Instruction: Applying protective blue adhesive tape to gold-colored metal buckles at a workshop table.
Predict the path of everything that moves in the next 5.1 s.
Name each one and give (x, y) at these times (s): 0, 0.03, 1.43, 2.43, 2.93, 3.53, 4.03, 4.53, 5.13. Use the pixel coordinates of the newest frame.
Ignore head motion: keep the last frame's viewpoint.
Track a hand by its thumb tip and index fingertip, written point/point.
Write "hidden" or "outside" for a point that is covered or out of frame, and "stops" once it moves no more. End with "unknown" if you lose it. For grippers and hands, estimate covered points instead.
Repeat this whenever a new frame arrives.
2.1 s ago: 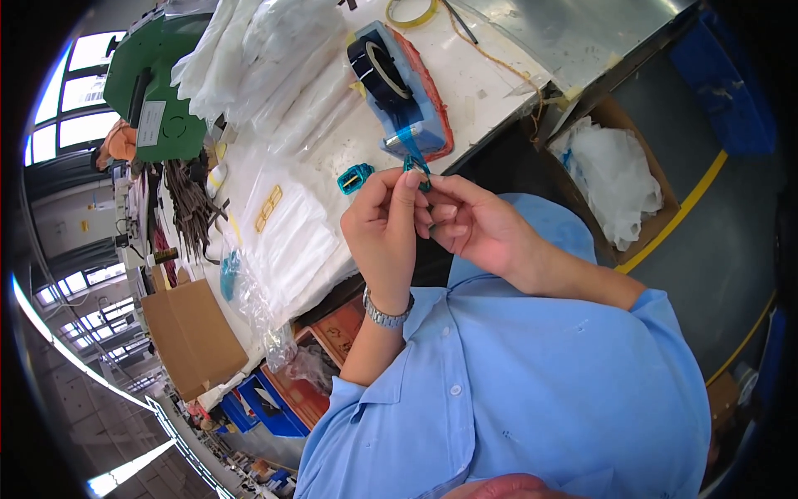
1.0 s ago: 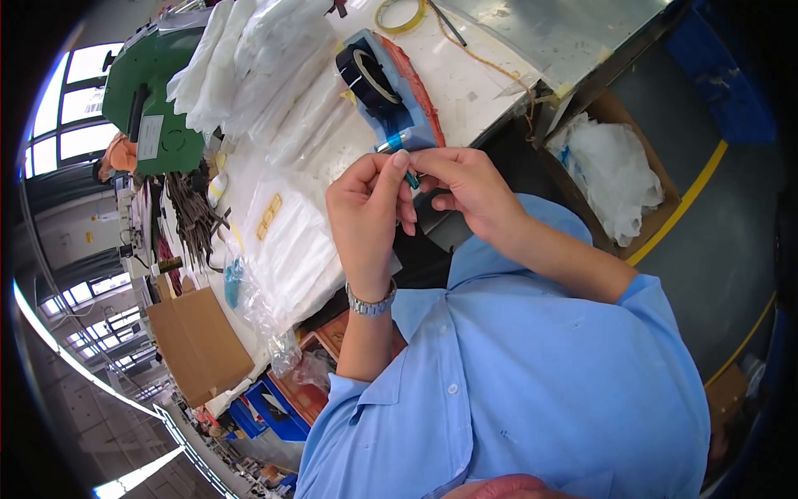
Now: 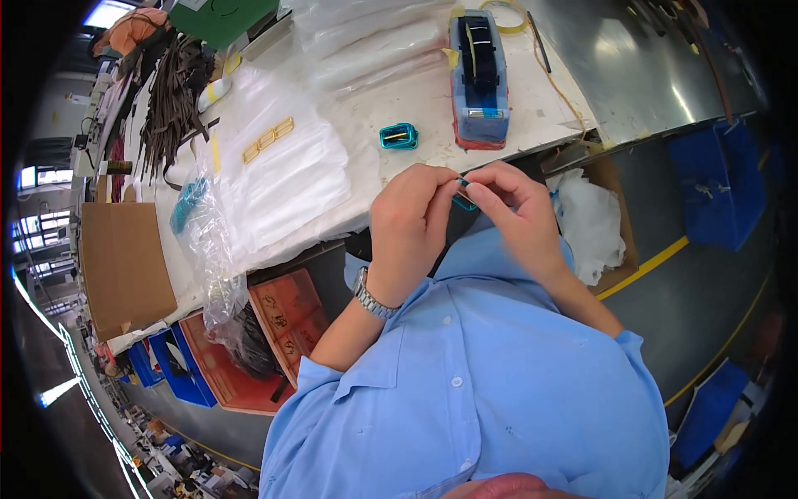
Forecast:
buckle wrapped in blue tape: (463, 196) (460, 195) (394, 146) (399, 136) (399, 128) (403, 129) (407, 138) stops
left hand: (451, 188)/(451, 182) (449, 187)/(448, 182) (395, 162)/(395, 134) (394, 150)/(395, 120) (397, 145)/(398, 124) (405, 144)/(401, 123) (411, 151)/(408, 128) (404, 156)/(403, 111) (331, 132)/(328, 116)
right hand: (470, 194)/(468, 184) (470, 193)/(466, 184) (438, 164)/(424, 165) (419, 149)/(410, 103) (425, 147)/(409, 103) (423, 159)/(415, 106) (425, 163)/(416, 111) (426, 165)/(417, 106) (446, 185)/(436, 139)

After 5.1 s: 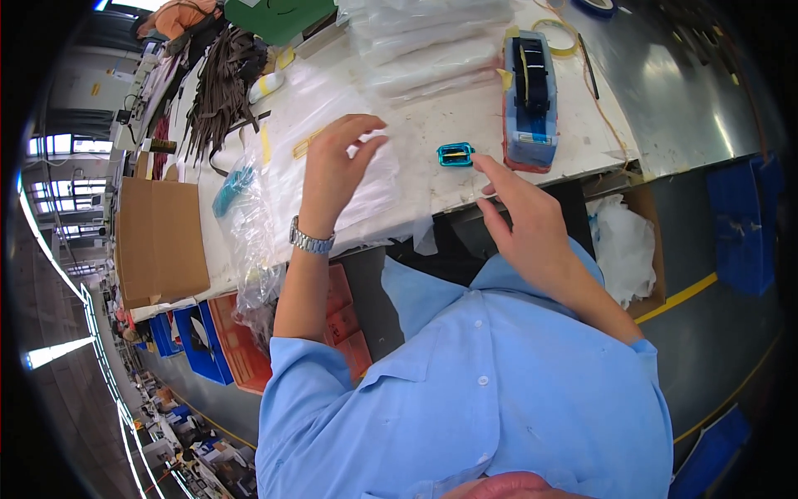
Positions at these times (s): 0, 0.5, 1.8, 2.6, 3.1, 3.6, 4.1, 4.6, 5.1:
gold metal buckle: hidden hidden (509, 205) (511, 200) (512, 209) (524, 200) (519, 188) (520, 183) (515, 183)
left hand: (382, 141)/(380, 124) (332, 128)/(330, 125) (515, 201)/(512, 206) (521, 191)/(515, 199) (504, 191)/(511, 204) (517, 193)/(532, 201) (512, 189)/(526, 193) (516, 184)/(535, 191) (513, 202)/(512, 186)
right hand: (491, 205)/(485, 160) (564, 135)/(557, 132) (527, 222)/(519, 213) (529, 210)/(512, 212) (535, 214)/(517, 222) (542, 212)/(525, 222) (543, 176)/(517, 179) (538, 174)/(515, 177) (542, 180)/(513, 174)

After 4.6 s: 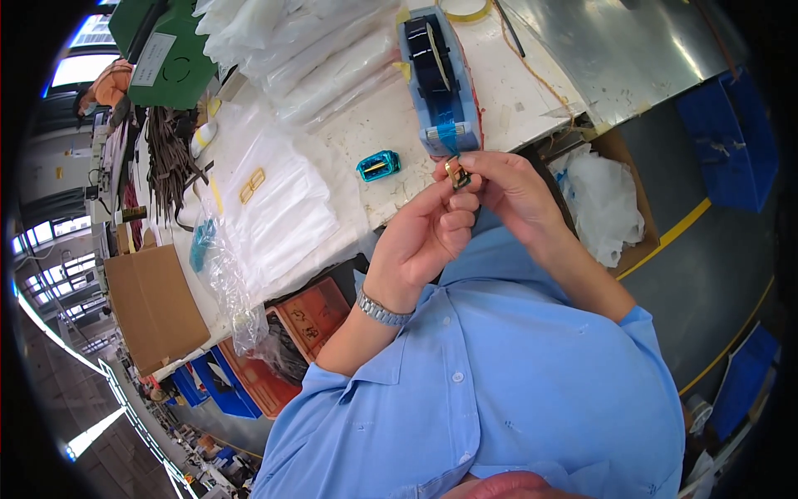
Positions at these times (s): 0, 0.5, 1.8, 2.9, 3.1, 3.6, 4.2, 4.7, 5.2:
gold metal buckle: (455, 173) (448, 176) (442, 171) stops
left hand: (447, 178)/(469, 180) (447, 199)/(441, 182) (439, 192)/(430, 189) (437, 219)/(428, 214) (430, 215)/(420, 208) (428, 218)/(423, 206) (429, 198)/(430, 195) (429, 179)/(428, 173) (432, 175)/(434, 168)

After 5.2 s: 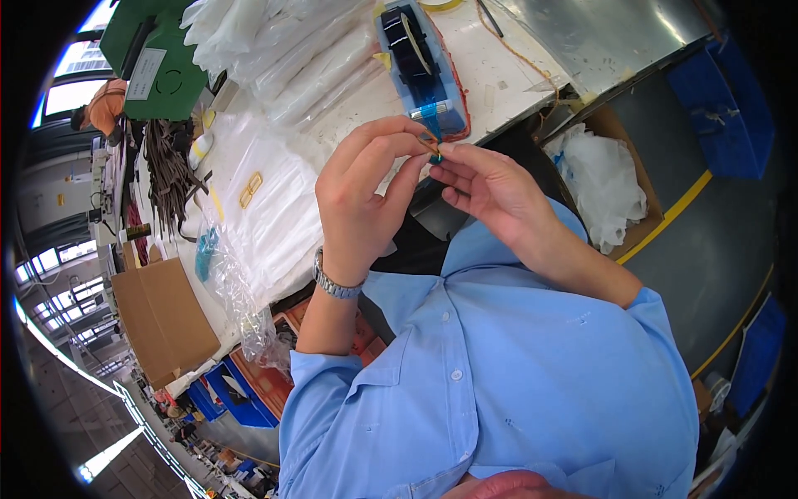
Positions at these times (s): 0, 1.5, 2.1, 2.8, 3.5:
left hand: (419, 155)/(419, 147) (371, 155)/(361, 143) (429, 173)/(421, 170) (426, 162)/(419, 160) (423, 155)/(424, 170)

